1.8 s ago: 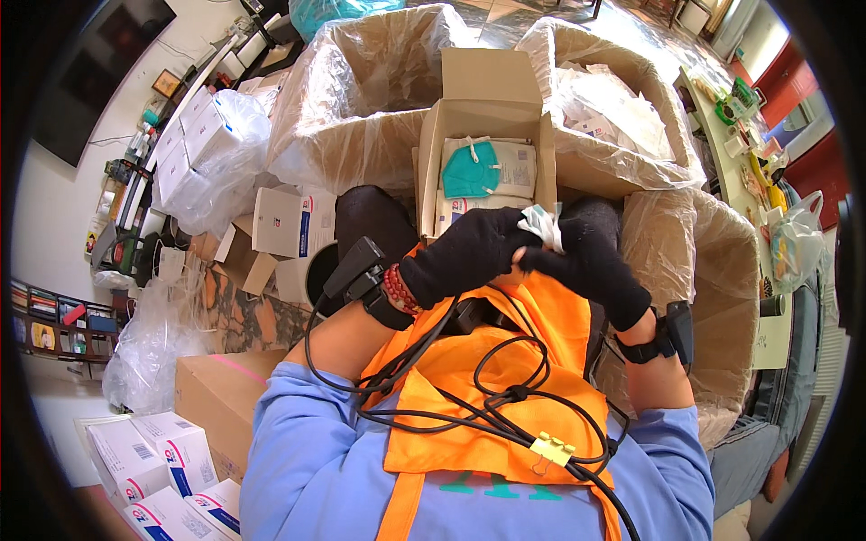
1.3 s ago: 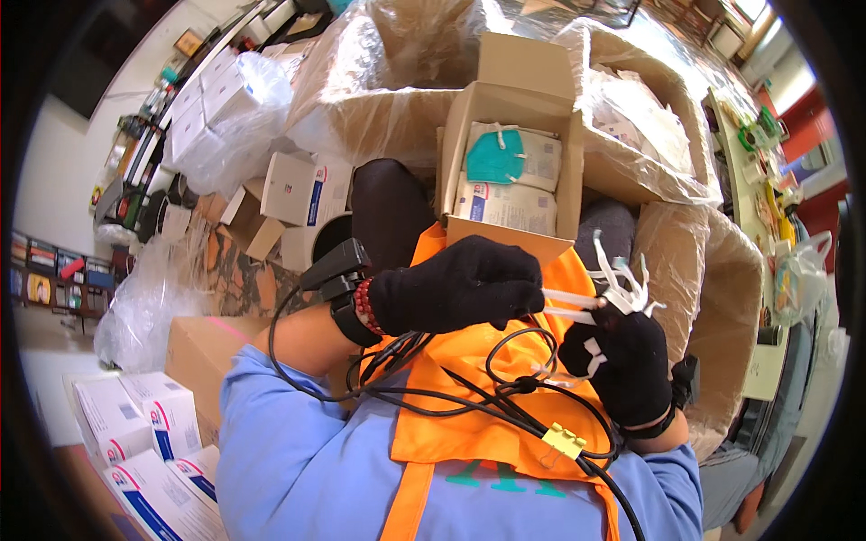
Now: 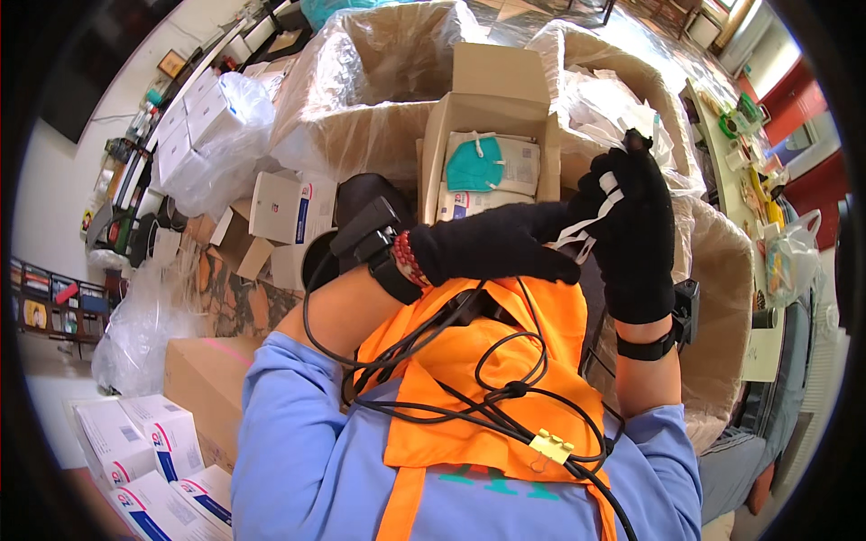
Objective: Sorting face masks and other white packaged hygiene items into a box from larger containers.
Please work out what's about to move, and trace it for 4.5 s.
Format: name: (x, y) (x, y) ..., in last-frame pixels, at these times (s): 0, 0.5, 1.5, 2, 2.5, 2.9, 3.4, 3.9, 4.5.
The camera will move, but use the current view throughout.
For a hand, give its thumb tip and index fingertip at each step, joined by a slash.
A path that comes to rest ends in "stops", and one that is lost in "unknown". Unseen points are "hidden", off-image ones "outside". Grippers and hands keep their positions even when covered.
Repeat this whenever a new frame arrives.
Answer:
bundle of white elastic straps: (605, 203) (618, 178) (601, 342) (764, 299) hidden hidden hidden hidden hidden
teal mask in wrapper: (487, 206) (487, 206) (487, 206) (487, 206) (487, 206) (497, 215) (497, 214) (494, 174) (481, 209)
left hand: (573, 273)/(591, 225) (570, 251)/(569, 269) (473, 331)/(474, 329) (319, 241)/(321, 239) (405, 168)/(404, 164) (467, 238)/(478, 194) (460, 214)/(478, 192) (481, 161)/(478, 153) (495, 152)/(481, 156)
right hand: (642, 155)/(627, 157) (590, 214)/(581, 184) (555, 374)/(565, 360) (748, 350)/(753, 335) (698, 340)/(702, 326) (708, 316)/(717, 311) (596, 213)/(604, 193) (512, 175)/(510, 164) (490, 248)/(486, 239)

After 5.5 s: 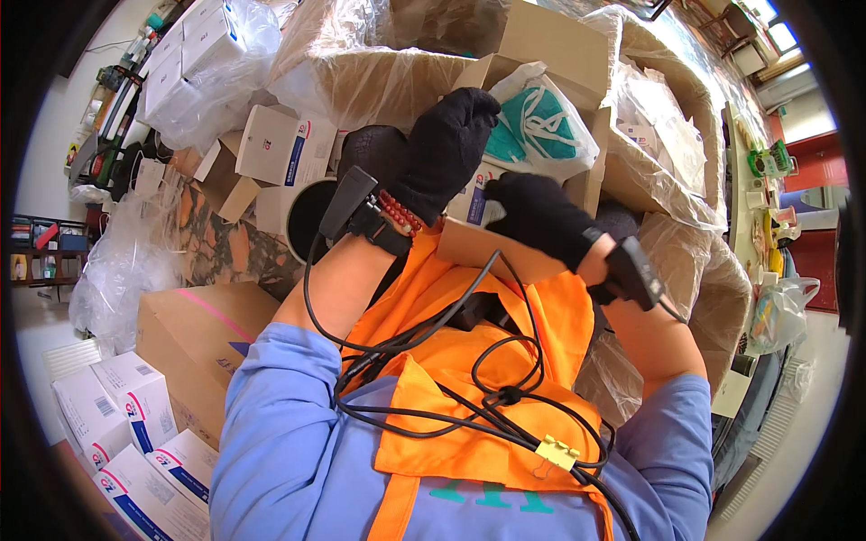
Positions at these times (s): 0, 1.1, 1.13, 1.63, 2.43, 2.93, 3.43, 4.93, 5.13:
teal mask in wrapper: (487, 200) (537, 144) (539, 146) (556, 142) (555, 86) (555, 86) (555, 86) hidden hidden
teal mask in wrapper: hidden (535, 183) (535, 183) (535, 183) (535, 183) (521, 165) (529, 187) (550, 109) (550, 109)
left hand: (488, 116)/(489, 109) (519, 145)/(518, 136) (523, 146)/(521, 138) (550, 131)/(544, 137) (491, 54)/(463, 36) (517, 145)/(516, 123) (533, 129)/(528, 132) (484, 100)/(486, 91) (514, 131)/(515, 113)
right hand: (498, 220)/(494, 194) (548, 153)/(547, 145) (545, 154)/(543, 146) (548, 150)/(546, 148) (560, 111)/(568, 83) (537, 157)/(531, 151) (538, 148)/(530, 143) (539, 171)/(536, 151) (553, 162)/(547, 149)

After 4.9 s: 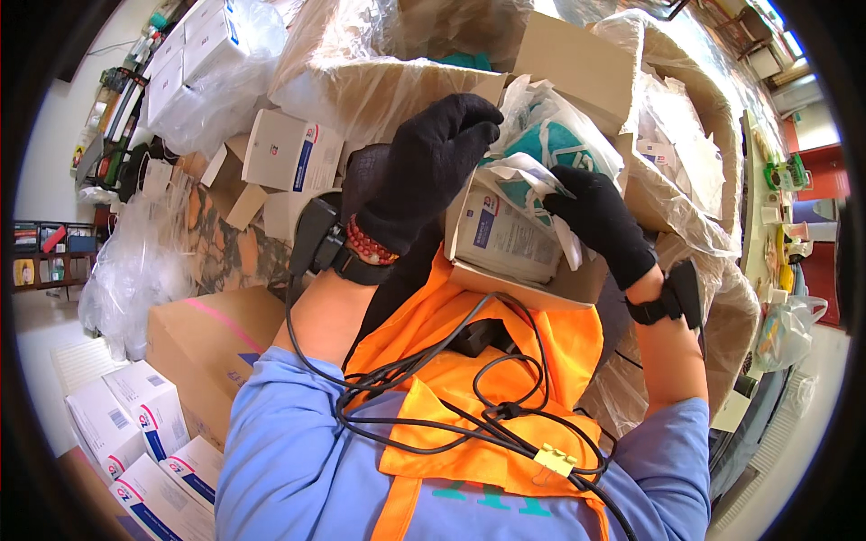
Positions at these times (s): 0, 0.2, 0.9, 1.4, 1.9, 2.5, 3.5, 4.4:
teal mask in wrapper: (528, 187) (539, 202) (539, 222) (545, 204) (531, 222) (536, 164) (574, 158) hidden
teal mask in wrapper: hidden hidden hidden (556, 266) (556, 266) (556, 266) (522, 242) (585, 148)
left hand: (490, 132)/(492, 120) (523, 166)/(524, 144) (560, 175)/(553, 175) (553, 142)/(556, 146) (560, 163)/(554, 166) (502, 89)/(477, 79) (542, 172)/(530, 179) (491, 114)/(480, 88)
right hand: (547, 200)/(545, 177) (562, 194)/(557, 177) (546, 205)/(561, 205) (579, 178)/(575, 158) (555, 189)/(550, 177) (574, 173)/(585, 150) (538, 230)/(535, 212) (493, 242)/(487, 231)

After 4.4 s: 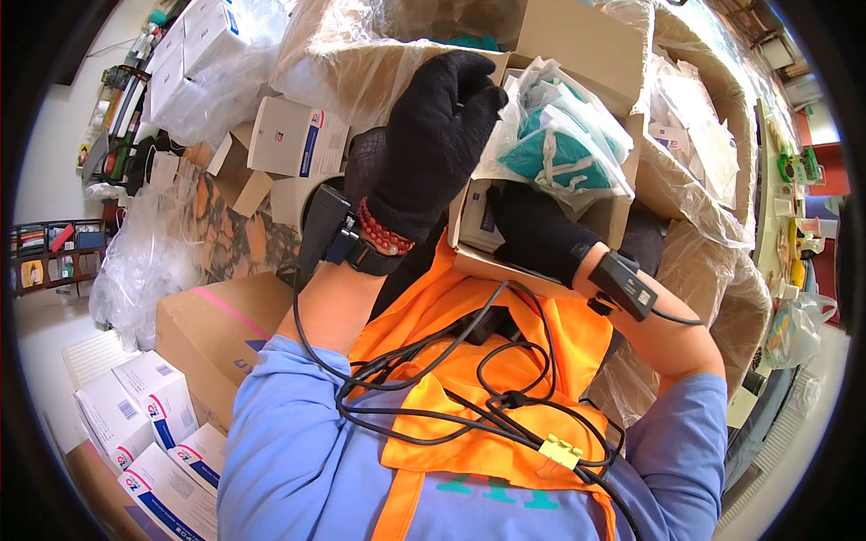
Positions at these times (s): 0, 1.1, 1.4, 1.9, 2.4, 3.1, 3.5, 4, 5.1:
teal mask in wrapper: (487, 219) (561, 212) (564, 222) (572, 176) (549, 194) (556, 157) (556, 157) (556, 157) hidden
teal mask in wrapper: hidden hidden hidden hidden hidden hidden (522, 192) (554, 218) (562, 178)
left hand: (492, 94)/(480, 67) (553, 158)/(548, 151) (560, 162)/(557, 165) (528, 134)/(538, 115) (498, 52)/(472, 31) (522, 193)/(519, 193) (496, 177)/(489, 155) (561, 172)/(564, 153) (520, 115)/(516, 108)
right hand: (500, 227)/(494, 215) (561, 185)/(554, 169) (557, 186)/(549, 171) (528, 233)/(525, 217) (563, 172)/(571, 150) (499, 203)/(484, 196) (529, 197)/(520, 177) (559, 204)/(548, 168) (549, 262)/(552, 246)

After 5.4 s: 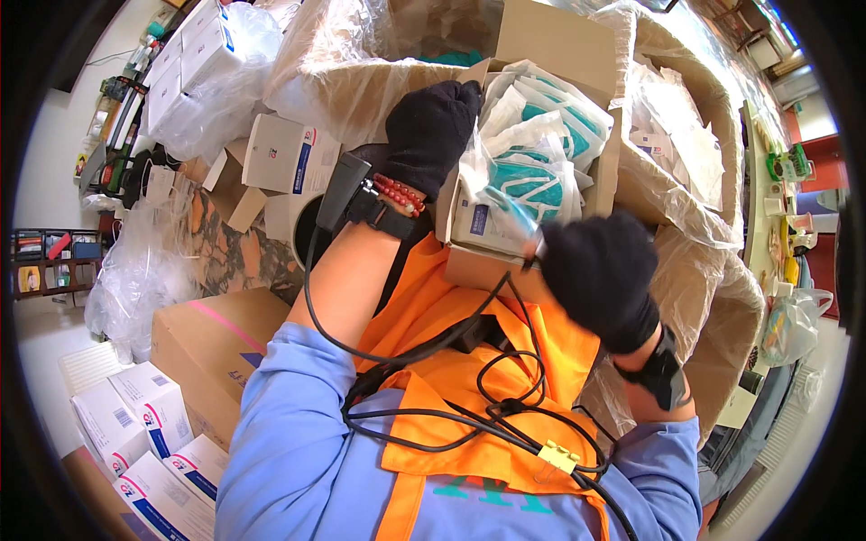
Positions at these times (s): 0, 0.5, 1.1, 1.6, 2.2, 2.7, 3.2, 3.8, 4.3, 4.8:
teal mask in wrapper: hidden hidden hidden (526, 233) (518, 244) (485, 220) (527, 195) (527, 195) hidden hidden
teal mask in wrapper: hidden hidden hidden hidden hidden hidden hidden (472, 243) (516, 231) (505, 241)
left hand: (468, 97)/(463, 94) (514, 246)/(518, 225) (492, 295)/(495, 289) (500, 191)/(491, 163) (532, 199)/(524, 195) (494, 119)/(486, 124) (474, 107)/(470, 90) (477, 156)/(480, 158) (513, 197)/(508, 186) (526, 177)/(523, 168)
right hand: (546, 253)/(551, 237) (502, 252)/(481, 241) (472, 220)/(467, 202) (535, 232)/(529, 191) (527, 215)/(524, 201) (490, 302)/(494, 294) (487, 275)/(488, 239) (492, 250)/(494, 219) (543, 227)/(536, 203) (530, 237)/(525, 228)

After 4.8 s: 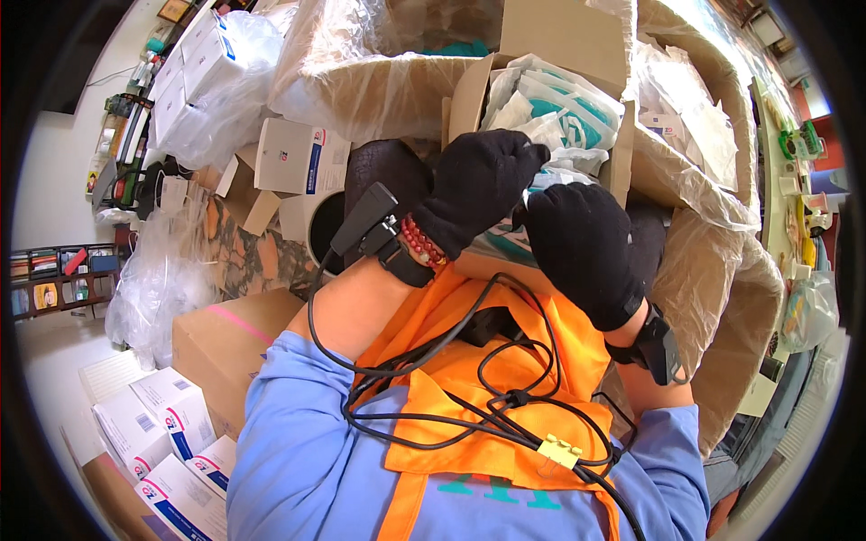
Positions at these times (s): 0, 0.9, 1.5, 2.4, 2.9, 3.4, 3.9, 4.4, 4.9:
teal mask in wrapper: (514, 230) (546, 208) (531, 220) (510, 181) hidden hidden hidden hidden hidden
stack of wrapped teal masks: hidden hidden hidden (555, 133) (545, 145) (540, 154) (540, 152) (527, 157) (533, 148)
left hand: (531, 163)/(528, 154) (545, 163)/(547, 148) (538, 158)/(534, 158) (520, 91)/(503, 63) (554, 195)/(563, 192) (500, 181)/(504, 174) (562, 254)/(591, 176) (517, 219)/(538, 172) (529, 221)/(536, 192)
right hand: (539, 224)/(533, 215) (575, 198)/(584, 165) (545, 194)/(548, 174) (539, 227)/(543, 210) (526, 267)/(519, 253) (549, 270)/(547, 247) (637, 253)/(647, 238) (621, 253)/(627, 238) (597, 241)/(629, 200)

